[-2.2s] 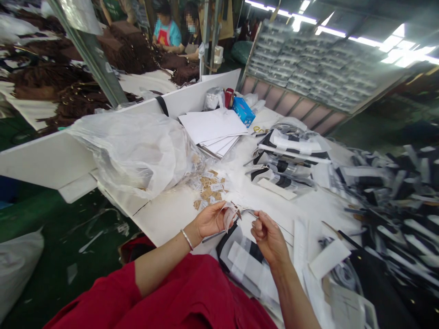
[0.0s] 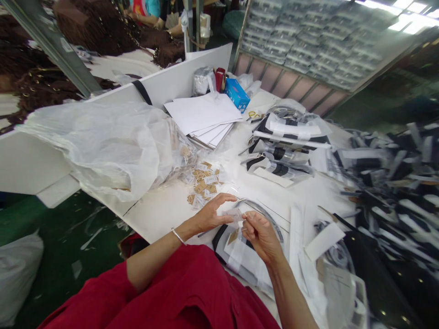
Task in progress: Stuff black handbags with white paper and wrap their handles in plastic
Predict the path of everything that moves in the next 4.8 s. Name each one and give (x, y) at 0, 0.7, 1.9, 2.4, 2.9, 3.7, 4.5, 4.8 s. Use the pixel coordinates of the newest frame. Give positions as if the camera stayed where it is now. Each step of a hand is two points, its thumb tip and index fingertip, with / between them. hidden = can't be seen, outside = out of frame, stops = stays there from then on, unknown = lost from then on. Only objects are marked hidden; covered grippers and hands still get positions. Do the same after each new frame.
brown hang tag in clear sleeve: (234, 228) (236, 234) (245, 225) (240, 226) (237, 225) (235, 226) (231, 212) (227, 212)
left hand: (235, 220)/(238, 204) (234, 220)/(236, 223) (230, 212)/(234, 213) (230, 212)/(232, 213) (224, 214)/(225, 215) (228, 210)/(225, 210) (226, 204)/(223, 201) (224, 204)/(225, 200)
right hand: (248, 214)/(244, 218) (257, 216)/(253, 221) (241, 217)/(243, 214) (234, 213)/(234, 209) (236, 217)/(236, 213) (231, 212)/(231, 214) (232, 207)/(233, 213) (228, 210)/(230, 216)

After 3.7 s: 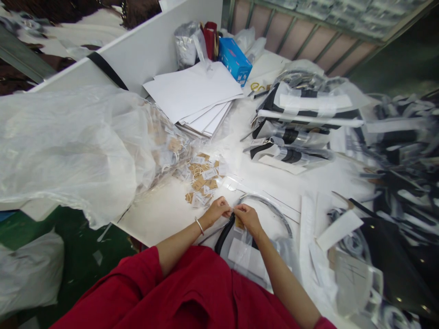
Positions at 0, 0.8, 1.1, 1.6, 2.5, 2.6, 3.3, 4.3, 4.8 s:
brown hang tag in clear sleeve: (239, 224) (234, 209) (230, 209) (233, 211) (226, 213) (227, 212) (210, 220) (217, 219) (217, 219)
left hand: (230, 209)/(228, 207) (228, 202)/(225, 198) (226, 202)/(227, 196) (223, 210)/(222, 211) (229, 213)/(225, 214) (225, 208)/(219, 211) (209, 219)/(205, 223) (237, 255)/(246, 234) (236, 245)/(244, 233)
right hand: (234, 210)/(235, 211) (235, 206)/(236, 210) (231, 209)/(233, 213) (236, 207)/(233, 207) (231, 210)/(232, 212) (235, 213)/(235, 214) (243, 216)/(239, 212) (255, 238)/(255, 234) (282, 252)/(277, 245)

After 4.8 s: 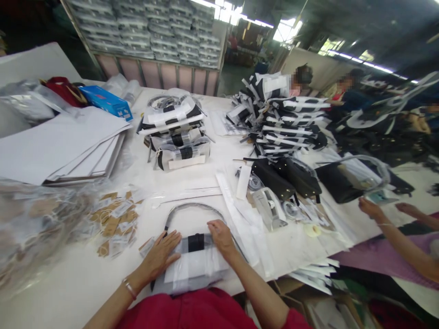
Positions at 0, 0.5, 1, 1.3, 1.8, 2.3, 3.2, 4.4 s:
coiled plastic-wrapped strap: (251, 182) (254, 184) (220, 202) (192, 218) (180, 219) stops
strip of clear tape: hidden hidden hidden hidden hidden hidden (194, 215) (182, 222)
left hand: (178, 256)/(182, 238) (178, 252)/(181, 238) (183, 250)/(184, 239) (183, 252)/(184, 239) (180, 254)/(183, 241) (178, 253)/(182, 240) (175, 220)/(174, 206) (176, 216)/(178, 211)
right hand: (211, 227)/(208, 225) (251, 189)/(250, 189) unknown

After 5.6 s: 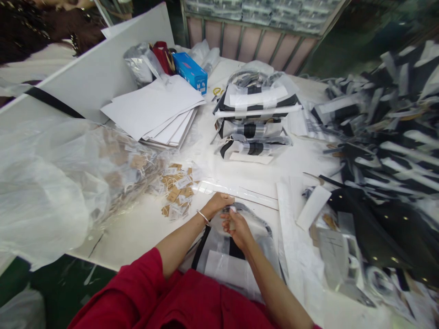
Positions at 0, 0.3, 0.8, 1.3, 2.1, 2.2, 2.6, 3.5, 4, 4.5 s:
coiled plastic-wrapped strap: (229, 213) (233, 208) (231, 207) (231, 212) (230, 216) (230, 217) (225, 225) (221, 222) (219, 214) (222, 214)
strip of clear tape: (232, 210) (237, 205) (233, 202) (235, 202) (234, 212) (234, 212) (232, 221) (228, 214) hidden hidden
left hand: (235, 200)/(231, 207) (231, 194)/(232, 198) (230, 192)/(231, 194) (233, 196)/(233, 197) (236, 208)/(236, 209) (236, 210)/(236, 210) (231, 217)/(229, 214) (226, 215)/(226, 210) (224, 210)/(222, 206) (227, 211)/(222, 205)
right hand: (230, 209)/(228, 214) (237, 213)/(238, 208) (235, 218)/(231, 207) (236, 204)/(235, 206) (234, 214)/(235, 210) (234, 215)/(236, 213) (233, 215)/(235, 215) (231, 222)/(226, 216) (342, 270)/(335, 261) (375, 299)/(365, 292)

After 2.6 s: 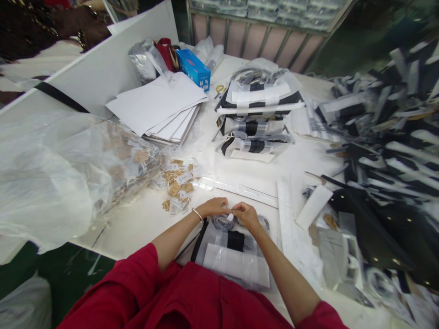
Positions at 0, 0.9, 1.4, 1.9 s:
coiled plastic-wrapped strap: (224, 220) (220, 218) (218, 210) (221, 210)
left hand: (230, 213)/(228, 210) (225, 210)/(225, 206) (223, 205)/(221, 202) (226, 206)/(221, 201)
right hand: (232, 211)/(234, 212) (230, 217)/(225, 211) (339, 267)/(332, 259) (373, 298)/(362, 292)

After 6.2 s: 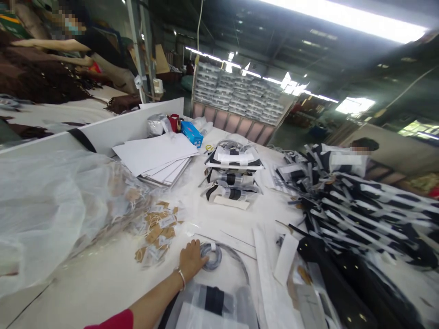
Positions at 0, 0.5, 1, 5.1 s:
plastic-wrapped black handbag: (213, 311) (212, 296) (232, 250) (253, 170)
coiled plastic-wrapped strap: (211, 256) (211, 257) (224, 197) hidden
left hand: (205, 257)/(200, 244) (205, 258)/(206, 239) (219, 192)/(220, 186) unknown

